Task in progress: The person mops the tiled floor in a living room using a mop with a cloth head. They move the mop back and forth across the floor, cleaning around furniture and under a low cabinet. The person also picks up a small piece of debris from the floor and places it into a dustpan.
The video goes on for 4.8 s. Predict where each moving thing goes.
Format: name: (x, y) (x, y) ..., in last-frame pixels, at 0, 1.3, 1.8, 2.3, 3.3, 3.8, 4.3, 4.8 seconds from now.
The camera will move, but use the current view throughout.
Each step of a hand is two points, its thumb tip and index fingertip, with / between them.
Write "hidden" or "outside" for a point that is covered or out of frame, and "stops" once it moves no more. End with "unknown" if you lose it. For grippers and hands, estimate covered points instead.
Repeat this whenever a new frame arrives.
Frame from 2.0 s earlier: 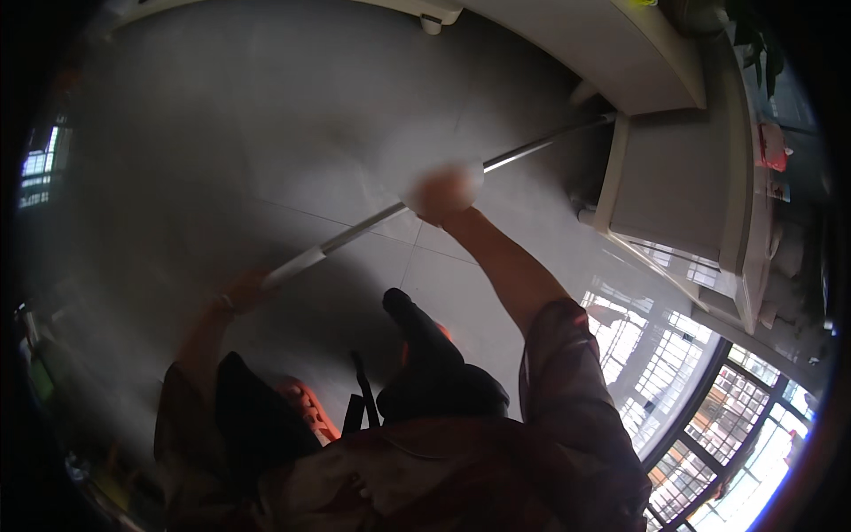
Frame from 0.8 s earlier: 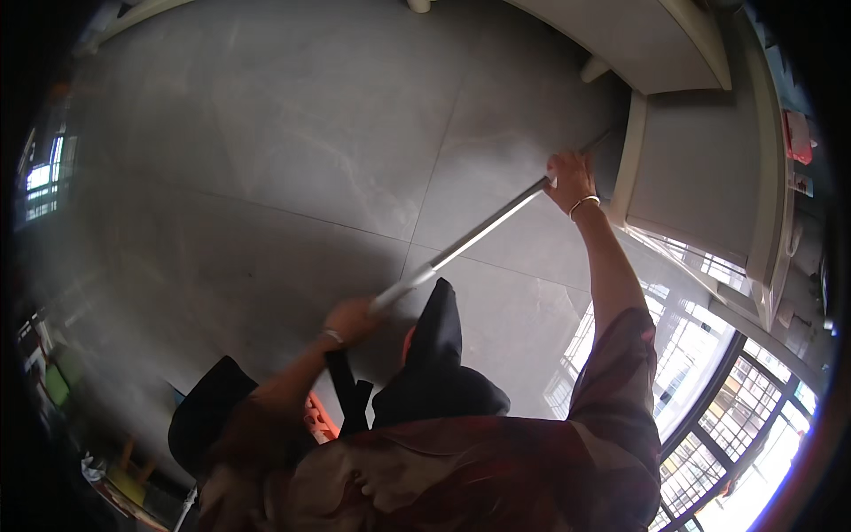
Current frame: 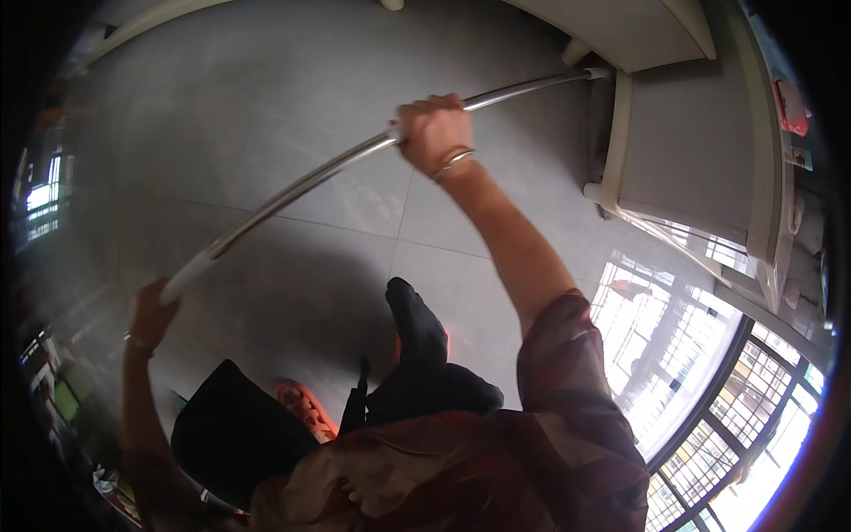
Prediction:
mop with metal pole and gray cloth head: (379, 141) (315, 241) (346, 269) (377, 227) (392, 177) (400, 168) (354, 134) (242, 221)
left hand: (176, 299)/(170, 285) (62, 378)/(53, 365) (143, 437)/(135, 425) (215, 414)/(208, 408) (332, 385)/(321, 390) (350, 379)/(341, 385) (236, 353)/(227, 353) (133, 422)/(126, 423)
right hand: (403, 123)/(412, 125) (225, 287)/(225, 276) (284, 333)/(284, 324) (336, 283)/(340, 275) (424, 156)/(417, 154) (418, 131)/(416, 128) (392, 97)/(387, 92) (265, 190)/(272, 188)

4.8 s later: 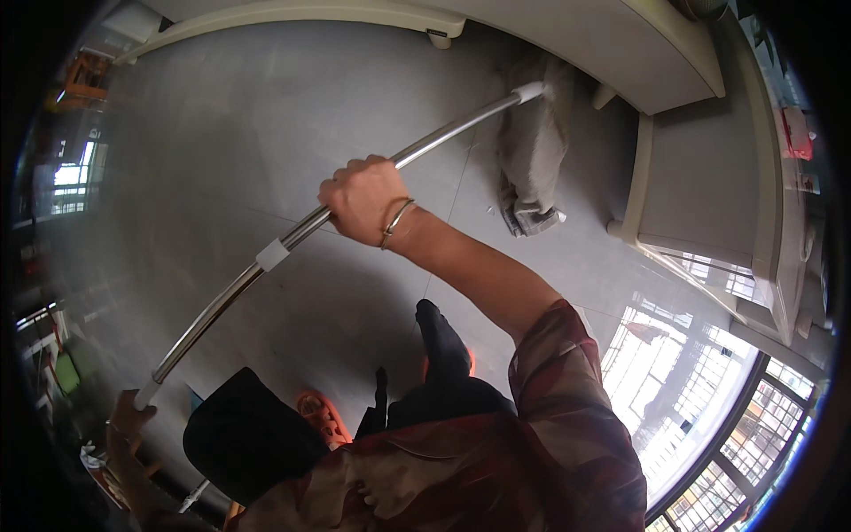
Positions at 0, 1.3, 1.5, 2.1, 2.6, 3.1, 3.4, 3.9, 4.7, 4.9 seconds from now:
mop with metal pole and gray cloth head: (308, 226) (387, 222) (399, 213) (375, 169) (370, 172) (370, 178) (374, 182) (379, 189) (387, 205) (387, 204)
small black piece of debris: hidden hidden hidden (528, 156) (518, 148) (514, 147) (514, 164) (473, 188) (430, 220) (431, 223)
left hand: (151, 404)/(143, 403) (219, 415)/(214, 399) (226, 403)/(217, 386) (162, 350)/(153, 346) (165, 344)/(156, 342) (173, 346)/(165, 343) (192, 341)/(184, 341) (205, 346)/(195, 344) (235, 368)/(225, 353) unknown
right hand: (341, 199)/(349, 199) (427, 189)/(430, 187) (477, 154)/(474, 132) (577, 143)/(579, 138) (536, 155)/(528, 144) (517, 161)/(512, 149) (525, 175)/(502, 165) (493, 193)/(481, 170) (447, 228)/(441, 203) (451, 223)/(440, 201)

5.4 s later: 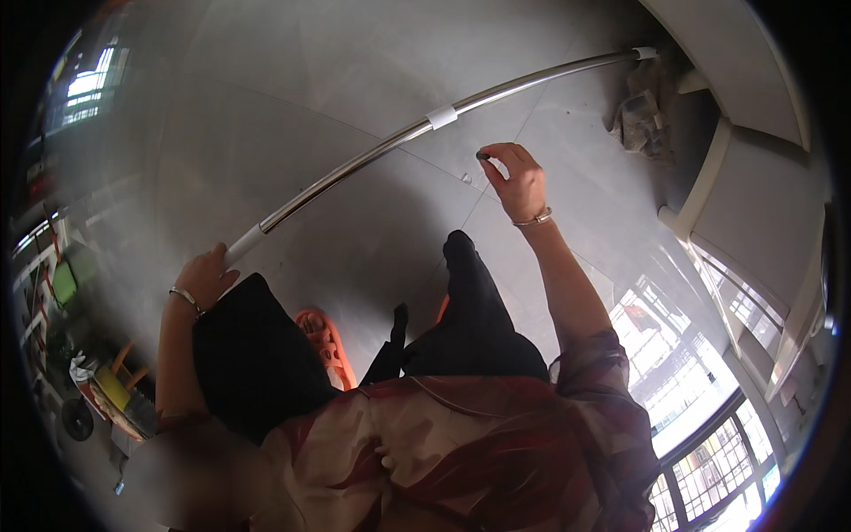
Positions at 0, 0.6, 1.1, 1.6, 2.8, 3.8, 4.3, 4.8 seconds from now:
mop with metal pole and gray cloth head: (443, 117) (410, 168) (373, 163) (373, 163) (401, 181) (464, 124) (487, 129) (486, 156)
small black piece of debris: (484, 156) (432, 155) (298, 208) (284, 224) (214, 338) hidden hidden hidden
left hand: (232, 274)/(222, 260) (276, 275)/(273, 257) (285, 224)/(288, 210) (271, 231)/(280, 228) (206, 351)/(207, 345) (260, 283)/(254, 275) (311, 309)/(299, 298) (339, 309)/(326, 310)
right hand: (488, 160)/(489, 151) (452, 155)/(435, 137) (313, 210)/(300, 192) (306, 221)/(292, 204) (405, 191)/(383, 181) (416, 156)/(420, 150) (444, 168)/(446, 166) (491, 144)/(493, 140)

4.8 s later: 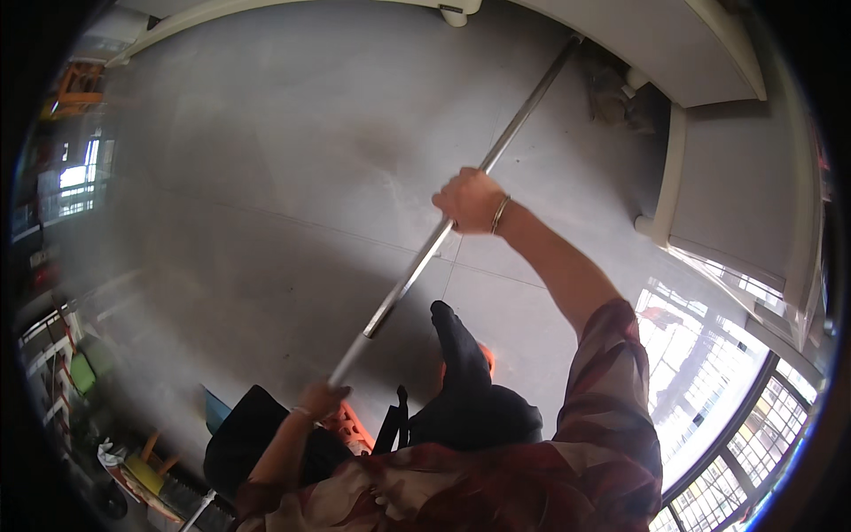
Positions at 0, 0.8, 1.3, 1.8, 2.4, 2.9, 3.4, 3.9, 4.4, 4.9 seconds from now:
mop with metal pole and gray cloth head: (448, 223) (320, 293) (333, 311) (340, 317) (334, 313) (323, 336) (327, 357) (331, 358) (343, 336) (358, 326)
wooden stick: hidden hidden (535, 76) (490, 98) (327, 189) (284, 314) (260, 366) (238, 344) (208, 419) (219, 422)
left hand: (347, 388)/(336, 390) (160, 461)/(150, 458) (166, 402)/(159, 395) (190, 398)/(184, 393) (226, 381)/(217, 375) (240, 386)/(230, 377) (250, 394)/(246, 382) (245, 376)/(252, 373) (213, 429)/(216, 435) (224, 444)/(224, 443)
right hand: (450, 211)/(451, 207) (264, 366)/(263, 358) (486, 105)/(481, 91) (541, 116)/(538, 114) (394, 220)/(378, 218) (321, 293)/(321, 291) (303, 335)/(299, 336) (327, 350)/(335, 348) (343, 344)/(351, 338) (352, 341)/(358, 330)

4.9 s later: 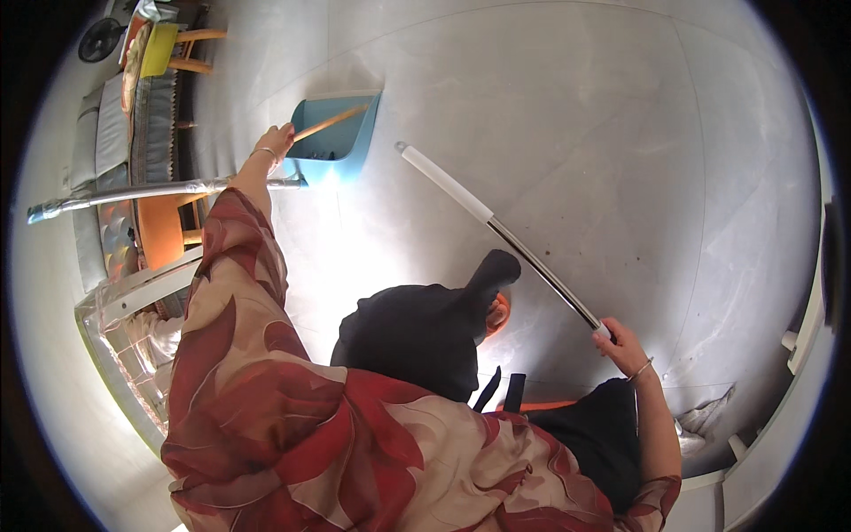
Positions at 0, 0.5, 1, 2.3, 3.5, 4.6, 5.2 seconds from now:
mop with metal pole and gray cloth head: (592, 321) (592, 325) (597, 315) (685, 431) (702, 420) (721, 344) (662, 379)
left hand: (290, 139)/(291, 137) (311, 145)/(323, 140) (455, 191)/(478, 169) (587, 381)/(573, 362) (601, 333)/(589, 309) (521, 224)/(513, 189) (496, 394)/(482, 381)
right hand: (595, 337)/(597, 330) (591, 346)/(596, 333) (602, 331)/(605, 323) (690, 428)/(698, 426) (706, 421)/(708, 419) (734, 371)/(734, 371) (680, 378)/(681, 376)

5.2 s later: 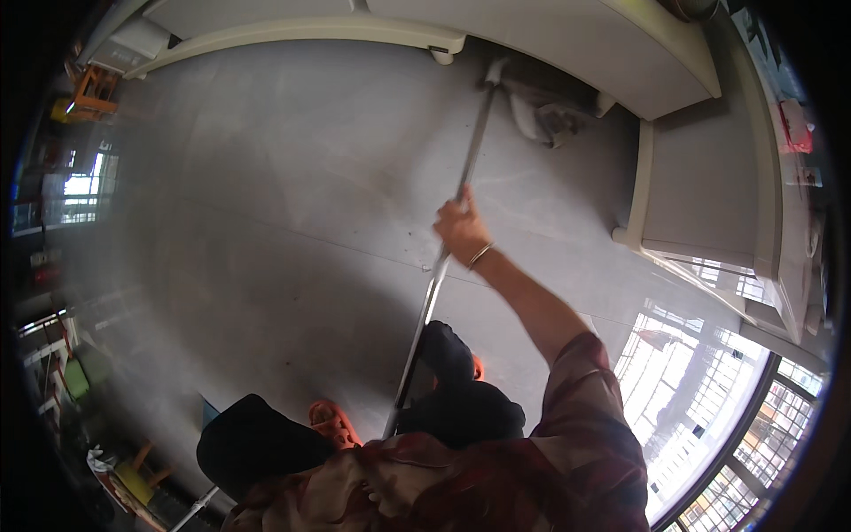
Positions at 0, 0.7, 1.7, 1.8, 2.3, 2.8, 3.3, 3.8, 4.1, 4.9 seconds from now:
mop with metal pole and gray cloth head: (443, 259) (369, 211) (318, 288) (284, 295) (379, 248) (409, 228) (295, 327) (272, 467) outside outside
left hand: (385, 439)/(376, 442) (247, 401)/(238, 390) (130, 461)/(123, 440) (116, 467)/(107, 446) (135, 348)/(136, 330) (154, 320)/(156, 294) (140, 457)/(126, 430) outside outside outside
right hand: (448, 232)/(447, 230) (395, 183)/(401, 178) (275, 330)/(280, 327) (247, 346)/(251, 345) (409, 241)/(413, 235) (436, 217)/(441, 216) (313, 319)/(322, 315) outside outside (653, 517)/(663, 504)

